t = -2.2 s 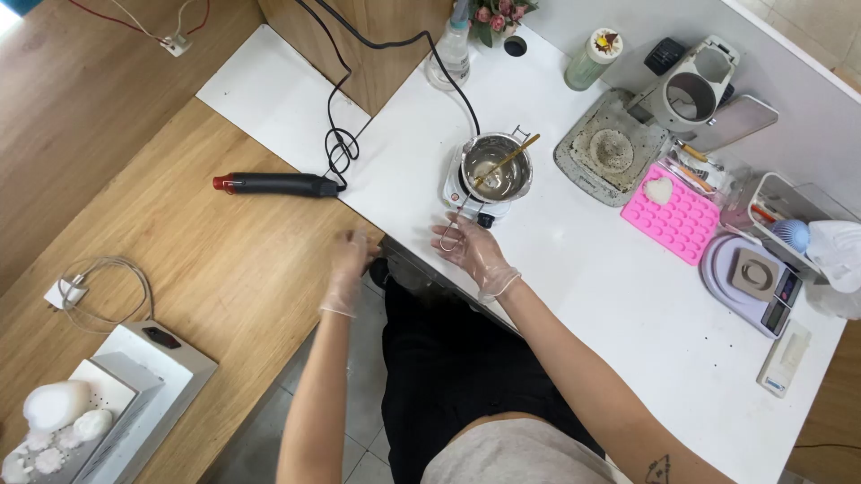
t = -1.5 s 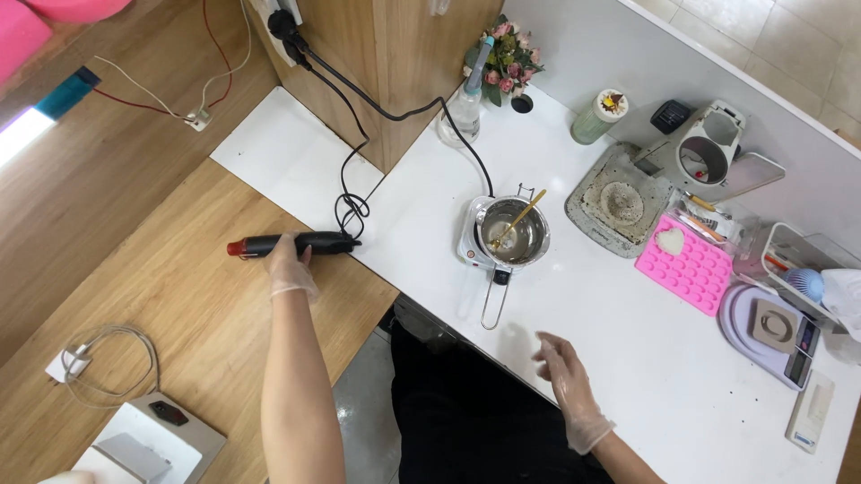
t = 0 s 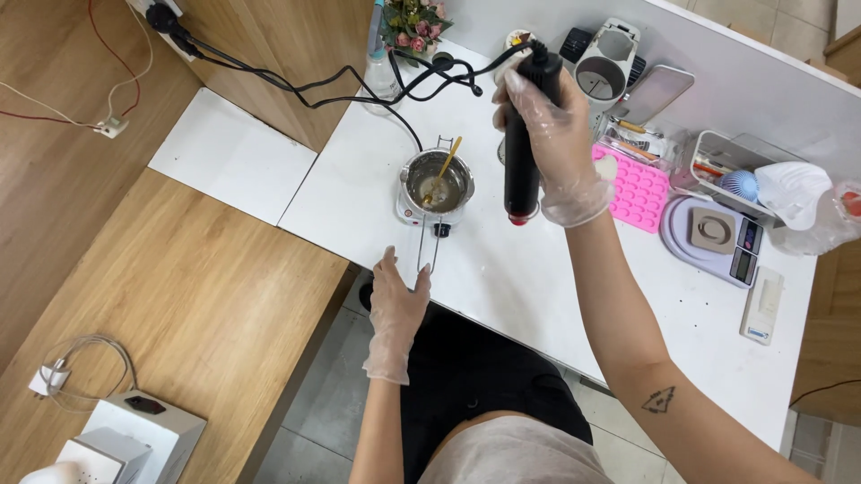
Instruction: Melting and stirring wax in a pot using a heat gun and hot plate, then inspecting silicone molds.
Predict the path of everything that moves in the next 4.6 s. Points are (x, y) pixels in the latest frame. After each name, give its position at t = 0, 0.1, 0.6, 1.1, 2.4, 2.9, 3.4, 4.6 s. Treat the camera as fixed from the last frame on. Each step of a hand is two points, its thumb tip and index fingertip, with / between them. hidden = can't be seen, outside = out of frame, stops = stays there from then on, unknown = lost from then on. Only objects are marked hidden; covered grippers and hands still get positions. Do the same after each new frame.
black heat gun with red nozzle: (525, 134) (518, 115) (468, 96) (362, 107) hidden hidden hidden (329, 141)
steel melting pot with wire handle: (437, 181) (437, 181) (427, 186) (421, 191) (418, 192) (418, 193) stops
left hand: (425, 269)/(388, 250) (427, 257)/(393, 247) (421, 243)/(442, 253) (408, 243)/(429, 248) (412, 245)/(437, 255) stops
right hand: (508, 80)/(506, 79) (509, 58)/(508, 66) (484, 57)/(479, 62) (349, 66)/(354, 90) unknown

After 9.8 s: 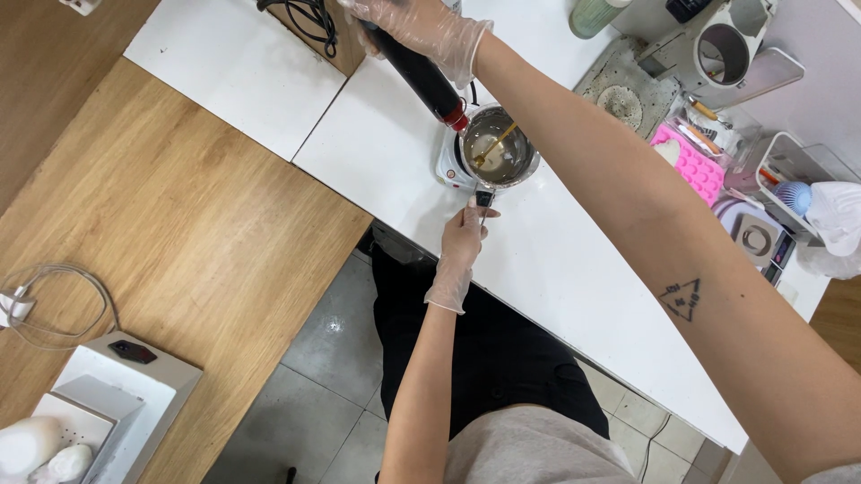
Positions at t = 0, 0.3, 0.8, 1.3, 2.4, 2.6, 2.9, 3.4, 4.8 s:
black heat gun with red nozzle: (410, 60) (403, 65) (402, 67) (404, 69) (424, 56) (431, 50) (435, 47) (445, 46) hidden
right hand: (343, 9)/(367, 42) (331, 18)/(355, 44) (333, 21)/(350, 34) (335, 21)/(353, 35) outside/(388, 37) outside/(398, 36) outside/(400, 24) outside/(410, 17) unknown

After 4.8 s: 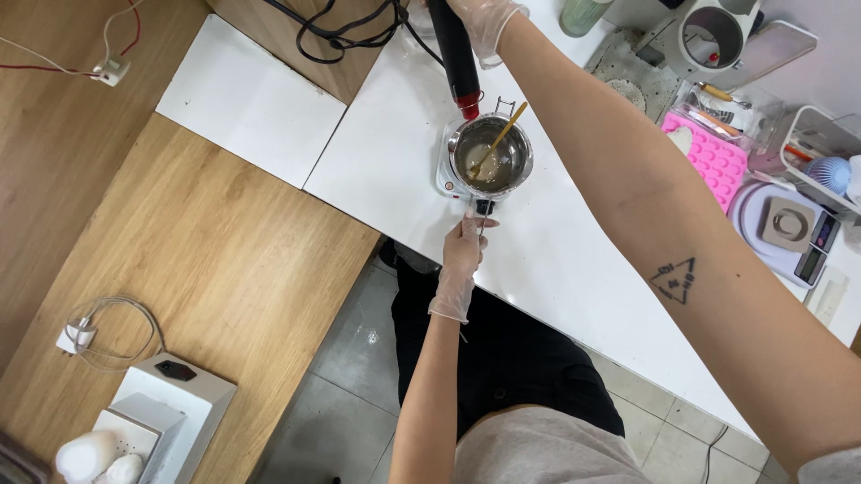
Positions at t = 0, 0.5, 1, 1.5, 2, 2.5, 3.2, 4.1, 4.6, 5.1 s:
black heat gun with red nozzle: hidden hidden (455, 37) (464, 35) hidden hidden (485, 34) (490, 28) stops

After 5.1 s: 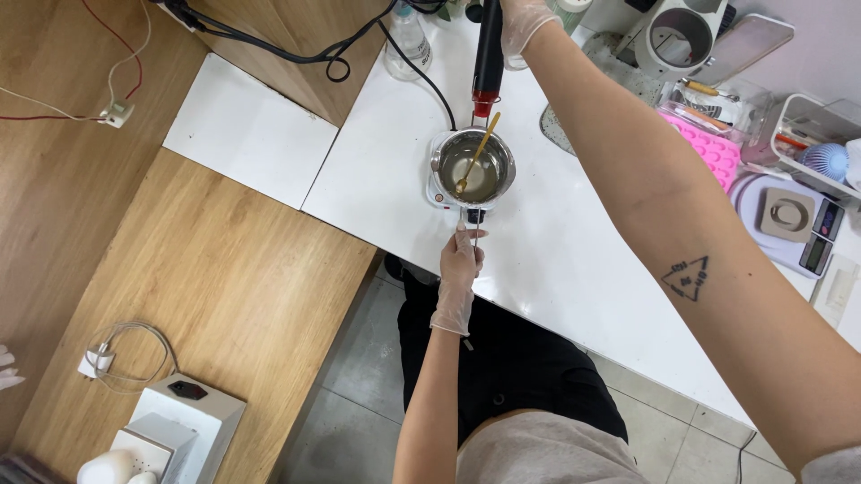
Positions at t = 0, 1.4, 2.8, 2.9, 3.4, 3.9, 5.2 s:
black heat gun with red nozzle: (490, 48) (485, 28) (494, 53) (495, 50) (502, 48) (519, 57) (539, 65)
steel melting pot with wire handle: (475, 168) (484, 175) (457, 169) stops
left hand: (460, 223)/(485, 237) (494, 147)/(454, 137) (468, 223)/(472, 244) stops
right hand: (509, 34)/(501, 6) (499, 34)/(495, 13) outside/(502, 12) outside/(508, 10) outside/(514, 9) outside outside/(572, 9)

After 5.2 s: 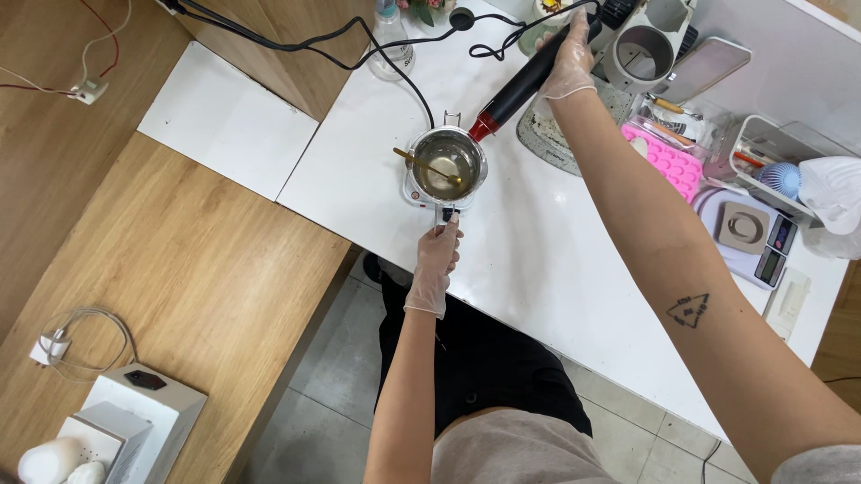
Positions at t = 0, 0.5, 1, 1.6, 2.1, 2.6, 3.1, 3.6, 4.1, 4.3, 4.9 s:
black heat gun with red nozzle: (527, 78) (530, 80) (531, 82) (532, 85) (529, 77) (517, 79) (510, 77) (520, 71) (553, 106) (559, 103) (561, 110)
right hand: (581, 8)/(557, 28) (584, 8)/(558, 29) (585, 10)/(561, 33) (586, 15)/(561, 41) (586, 8)/(559, 33) (570, 14)/(548, 37) (544, 19)/(536, 35) (555, 10)/(549, 23) (617, 56)/(592, 68) (623, 55)/(597, 67) (628, 67)/(602, 75)

